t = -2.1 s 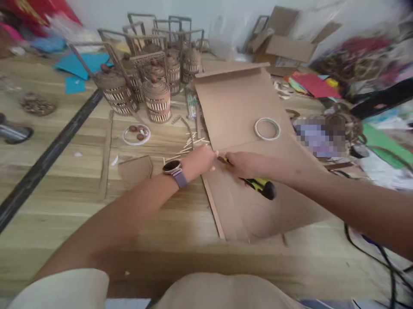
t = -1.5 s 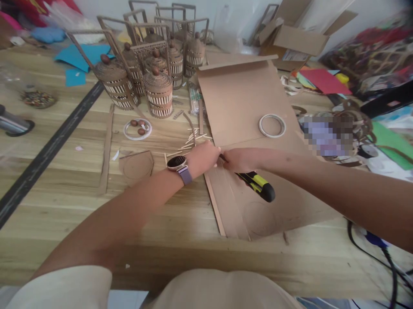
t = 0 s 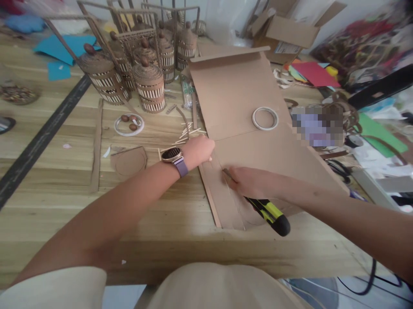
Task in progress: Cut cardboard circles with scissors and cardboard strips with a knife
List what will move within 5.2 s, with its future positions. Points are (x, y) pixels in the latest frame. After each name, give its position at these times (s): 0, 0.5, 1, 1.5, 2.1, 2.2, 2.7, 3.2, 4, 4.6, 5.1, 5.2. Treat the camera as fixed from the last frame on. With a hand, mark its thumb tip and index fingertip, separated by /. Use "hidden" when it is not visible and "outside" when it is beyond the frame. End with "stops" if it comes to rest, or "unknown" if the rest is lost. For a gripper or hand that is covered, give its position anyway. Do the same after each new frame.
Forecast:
yellow and black utility knife: (263, 208) (251, 196) (252, 195) (256, 202) (264, 221) (267, 228) (275, 245) (302, 300) (289, 260) (280, 232) (257, 199) (253, 194)
left hand: (208, 159)/(209, 151) (207, 158)/(208, 149) (206, 158)/(209, 149) (208, 159)/(209, 150) (208, 158)/(209, 150) (207, 159)/(208, 150) (207, 159)/(208, 150) (207, 158)/(210, 148) (207, 159)/(209, 151) (208, 163)/(208, 167) (209, 179)/(213, 163) (208, 179)/(213, 163)
right hand: (229, 180)/(231, 186) (225, 170)/(223, 173) (226, 170)/(224, 174) (226, 175)/(226, 178) (231, 187)/(230, 189) (233, 190)/(232, 192) (239, 203)/(235, 200) (258, 239)/(246, 226) (264, 261)/(252, 248) (246, 192)/(239, 189) unknown

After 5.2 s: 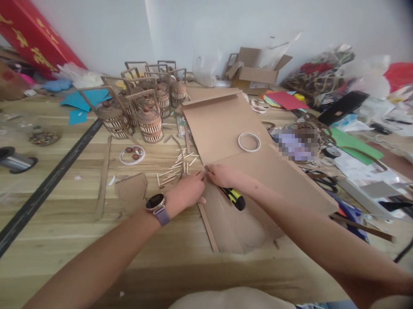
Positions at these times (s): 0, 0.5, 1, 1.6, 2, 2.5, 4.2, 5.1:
yellow and black utility knife: (246, 212) (230, 191) (235, 196) (251, 228) (267, 267) outside (336, 269) (336, 269)
large folded cardboard sheet: (237, 157) (237, 157) (237, 157) (237, 157) (237, 157) (237, 157) (256, 159) (308, 132)
white tape roll: (249, 142) (249, 142) (249, 142) (249, 142) (249, 142) (249, 142) (152, 156) (152, 165)
left hand: (204, 200)/(207, 184) (204, 201)/(209, 180) (204, 200)/(210, 182) (204, 201)/(210, 183) (204, 200)/(210, 181) (202, 199)/(210, 181) (154, 163)/(157, 164) (247, 125)/(257, 125)

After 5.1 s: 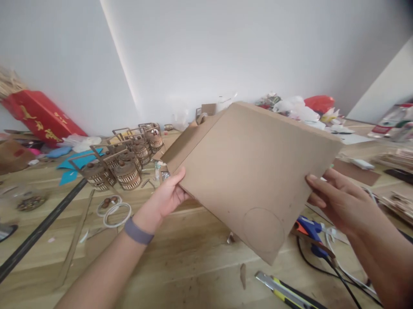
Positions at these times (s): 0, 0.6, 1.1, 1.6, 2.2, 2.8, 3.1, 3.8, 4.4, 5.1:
yellow and black utility knife: (287, 293) (287, 293) (287, 293) (287, 293) (287, 293) (287, 293) (299, 301) (328, 295) (311, 274) (305, 285)
large folded cardboard sheet: (239, 163) (228, 146) (185, 155) (162, 215) (155, 226) (165, 224) stops
left hand: (184, 168)/(193, 167) (188, 158)/(193, 151) (182, 179)/(186, 186) unknown
right hand: (301, 174)/(301, 176) (259, 188)/(258, 183) (249, 192)/(250, 185) (234, 208)/(234, 205) (227, 220)/(227, 217) (266, 258)/(259, 243) outside/(298, 302) outside/(290, 277) (300, 294)/(290, 290) outside/(281, 281)

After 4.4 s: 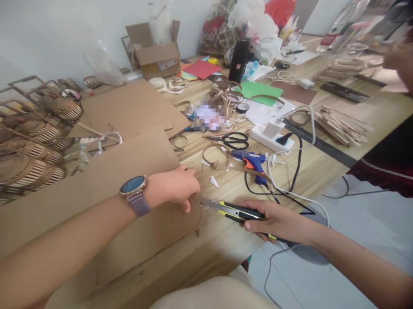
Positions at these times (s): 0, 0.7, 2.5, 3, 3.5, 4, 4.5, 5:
yellow and black utility knife: (245, 215) (243, 220) (245, 228) (246, 239) (243, 239) (238, 244) (225, 260) (214, 265)
left hand: (188, 211)/(186, 202) (202, 220)/(217, 195) (206, 209)/(214, 192) (205, 201)/(215, 188) (197, 218)/(207, 196) (187, 221)/(197, 202) stops
right hand: (239, 226)/(235, 219) (253, 225)/(230, 214) (252, 231)/(237, 213) (247, 237)/(235, 220) (245, 239)/(237, 220) (241, 247)/(236, 226) (229, 259)/(223, 235) (219, 263)/(213, 239)

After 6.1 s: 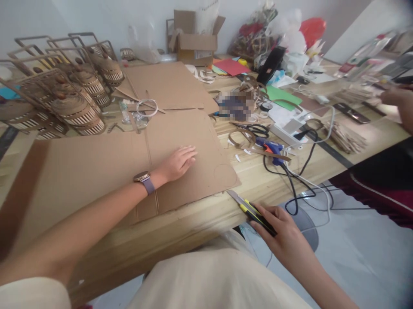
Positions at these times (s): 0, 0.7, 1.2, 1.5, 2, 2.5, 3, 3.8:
yellow and black utility knife: (254, 214) (258, 210) (214, 216) (206, 219) (187, 223) (181, 223) (174, 228) (172, 234)
left hand: (196, 158)/(198, 154) (191, 152)/(195, 154) (196, 165)/(199, 159) (198, 170)/(200, 160) stops
right hand: (253, 219)/(249, 204) (254, 214)/(250, 201) (218, 222)/(213, 205) (215, 223)/(208, 206) (205, 228)/(195, 213) (199, 227)/(191, 212) (194, 232)/(185, 217) (189, 236)/(184, 222)

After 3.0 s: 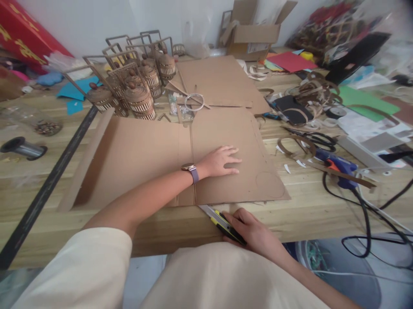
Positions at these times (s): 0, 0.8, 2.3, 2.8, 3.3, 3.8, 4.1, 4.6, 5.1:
yellow and black utility knife: (222, 224) (215, 229) (233, 221) stops
large folded cardboard sheet: (186, 156) (186, 156) (195, 154) (185, 147) (261, 84) (264, 106) (247, 106) stops
wide cardboard strip: hidden hidden (256, 193) (256, 193) (256, 193) (256, 193) (251, 189) (250, 187) (204, 176)
left hand: (236, 172)/(240, 162) (236, 173)/(240, 163) (153, 203)/(152, 192) unknown
right hand: (224, 232)/(216, 215) (218, 234)/(214, 219) (291, 163)/(275, 159) (316, 169)/(300, 160) (313, 168)/(308, 171) (269, 150)/(272, 155) (255, 151)/(260, 154) (262, 150)/(264, 154) (264, 153)/(260, 165)

